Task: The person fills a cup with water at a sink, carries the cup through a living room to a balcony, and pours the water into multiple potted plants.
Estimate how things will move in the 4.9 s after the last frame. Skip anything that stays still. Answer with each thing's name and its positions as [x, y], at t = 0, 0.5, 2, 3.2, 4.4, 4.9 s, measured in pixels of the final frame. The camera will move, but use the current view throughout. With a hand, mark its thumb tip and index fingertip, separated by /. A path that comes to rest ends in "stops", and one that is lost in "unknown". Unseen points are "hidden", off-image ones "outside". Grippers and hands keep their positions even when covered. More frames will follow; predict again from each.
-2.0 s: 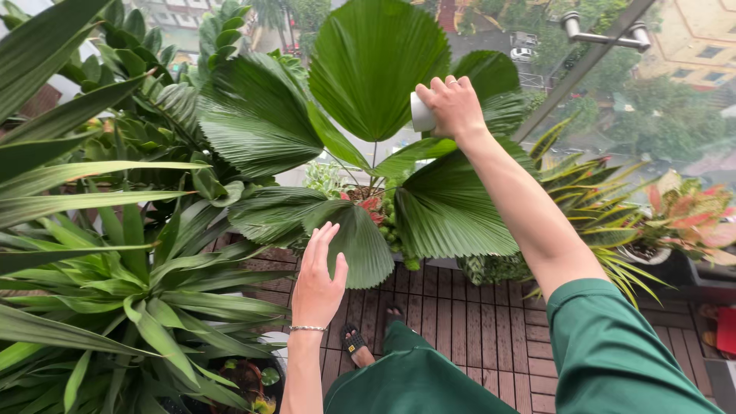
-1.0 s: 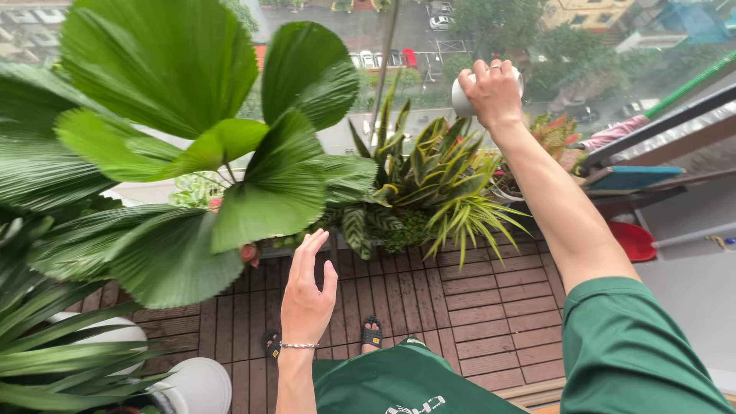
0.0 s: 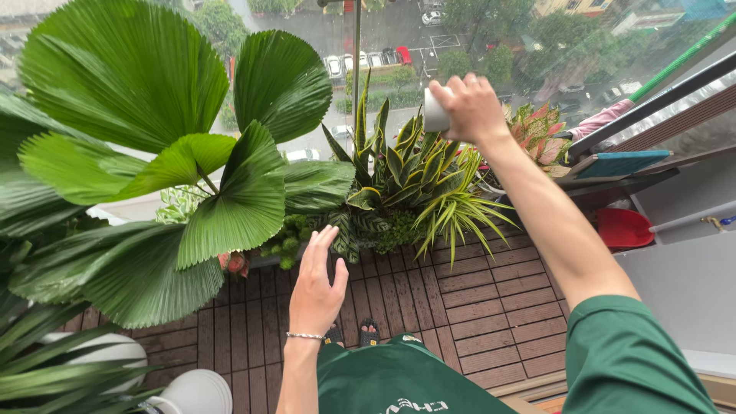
white ceramic cup with dark rim: [438, 109] [410, 216] [480, 238] outside outside outside
left hand: [339, 261]/[332, 228] [358, 237]/[363, 216] [497, 270]/[484, 231] outside outside outside
right hand: [444, 131]/[439, 82] [380, 239]/[409, 182] [582, 285]/[589, 274] outside outside outside

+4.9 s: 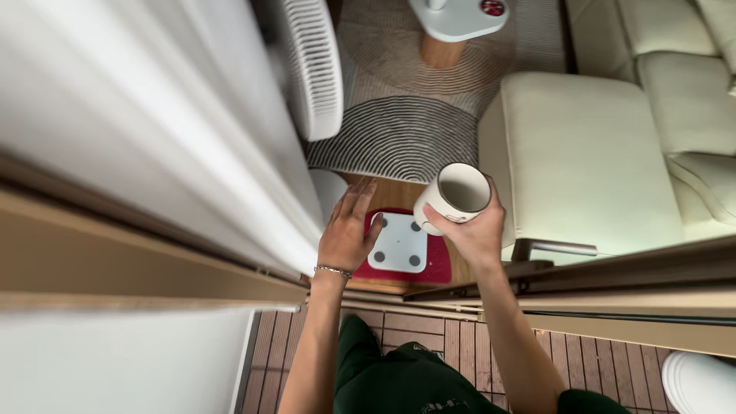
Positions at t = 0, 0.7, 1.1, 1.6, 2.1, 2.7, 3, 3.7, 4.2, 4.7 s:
white ceramic cup with dark rim: [455, 197] [471, 112] [487, 127] [482, 116] [462, 8] outside outside outside outside outside
left hand: [380, 219]/[372, 181] [413, 112]/[413, 78] [406, 83]/[403, 48] [402, 57]/[390, 33] outside outside outside outside outside outside
right hand: [427, 209]/[458, 178] [443, 114]/[481, 101] [460, 130]/[498, 120] [455, 119]/[495, 107] [439, 14]/outside outside outside outside outside outside

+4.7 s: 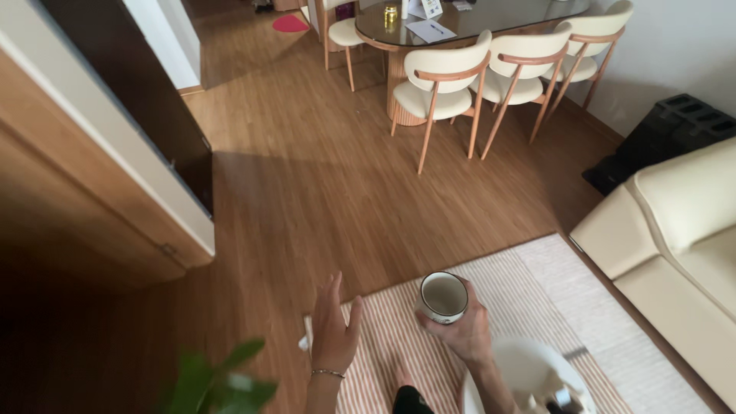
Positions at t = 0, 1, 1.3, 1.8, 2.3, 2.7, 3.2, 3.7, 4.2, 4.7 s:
white ceramic cup with dark rim: [443, 298] [324, 44] [297, 17] [247, 3] outside outside outside outside outside outside
left hand: [359, 300]/[337, 276] [283, 69]/[268, 60] [274, 31]/[273, 37] [241, 10]/[249, 20] outside outside outside outside outside outside
right hand: [420, 312]/[447, 281] [313, 51]/[325, 39] [288, 24]/[296, 11] outside outside outside outside outside outside outside

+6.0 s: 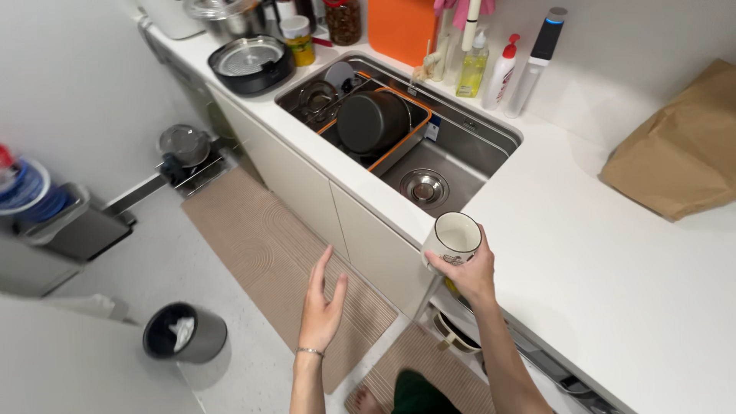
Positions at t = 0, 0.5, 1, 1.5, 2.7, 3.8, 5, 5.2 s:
white ceramic cup with dark rim: [453, 239] [428, 151] [446, 115] [454, 98] [467, 100] [451, 139] [455, 170] [452, 150]
left hand: [343, 277]/[326, 248] [356, 143]/[359, 128] [406, 78]/[415, 59] [432, 59]/[439, 56] [431, 58]/[436, 59] [428, 78]/[433, 58] [419, 115]/[428, 93] [424, 99]/[430, 78]
right hand: [428, 256]/[454, 230] [406, 154]/[437, 141] [427, 117]/[458, 113] [434, 99]/[469, 97] [446, 98]/[479, 99] [436, 145]/[466, 135] [443, 176]/[468, 174] [437, 155]/[463, 154]

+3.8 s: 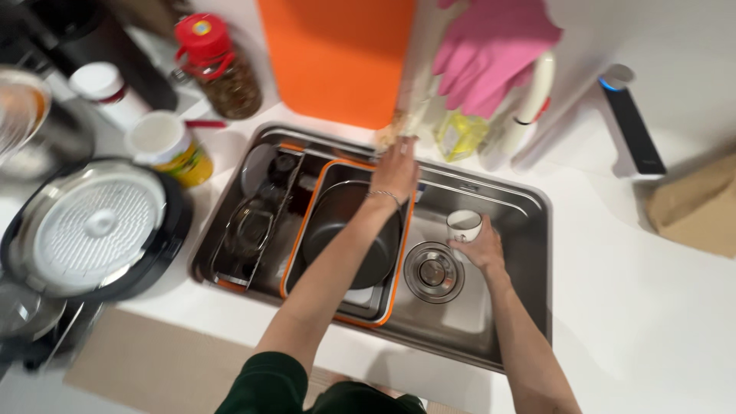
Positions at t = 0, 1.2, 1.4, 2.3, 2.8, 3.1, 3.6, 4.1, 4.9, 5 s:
white ceramic cup with dark rim: [463, 227] [478, 259] [470, 241] [473, 194] [476, 195] [482, 200] [485, 203] [491, 205] [482, 205] [481, 209]
left hand: [415, 166]/[414, 138] [426, 222]/[424, 187] [422, 198]/[418, 166] [403, 127]/[406, 125] [414, 146]/[422, 122] [433, 195]/[465, 178] [441, 195]/[454, 164] [463, 223]/[474, 188] [447, 215]/[453, 184] [442, 203]/[438, 180]
right hand: [450, 241]/[477, 215] [473, 276]/[492, 256] [461, 259]/[481, 236] [450, 201]/[484, 187] [453, 203]/[488, 189] [460, 206]/[498, 192] [463, 210]/[503, 195] [469, 210]/[508, 200] [458, 211]/[493, 202] [455, 211]/[487, 203]

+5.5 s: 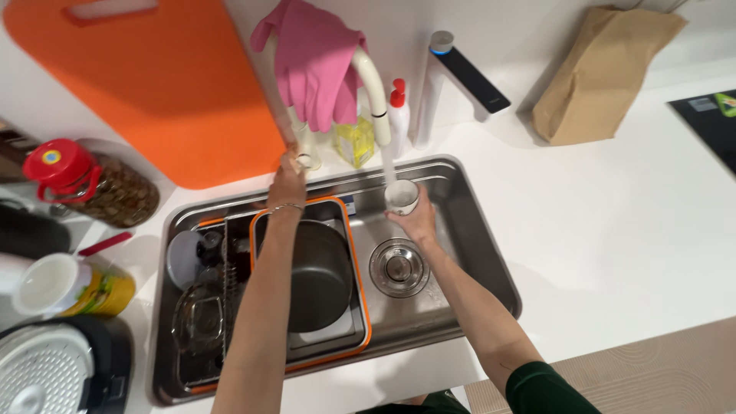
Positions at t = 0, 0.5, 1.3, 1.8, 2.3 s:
white ceramic cup with dark rim: [401, 198] [404, 207] [426, 229] stops
cream faucet lever: [299, 154] [289, 142] [288, 158] [291, 152] [299, 154]
left hand: [303, 173]/[285, 152] [300, 151]/[291, 151] [278, 153]/[277, 153] [282, 149]/[279, 147] [323, 175]/[295, 148]
right hand: [385, 214]/[409, 186] [390, 226]/[412, 195] [409, 248]/[431, 214] stops

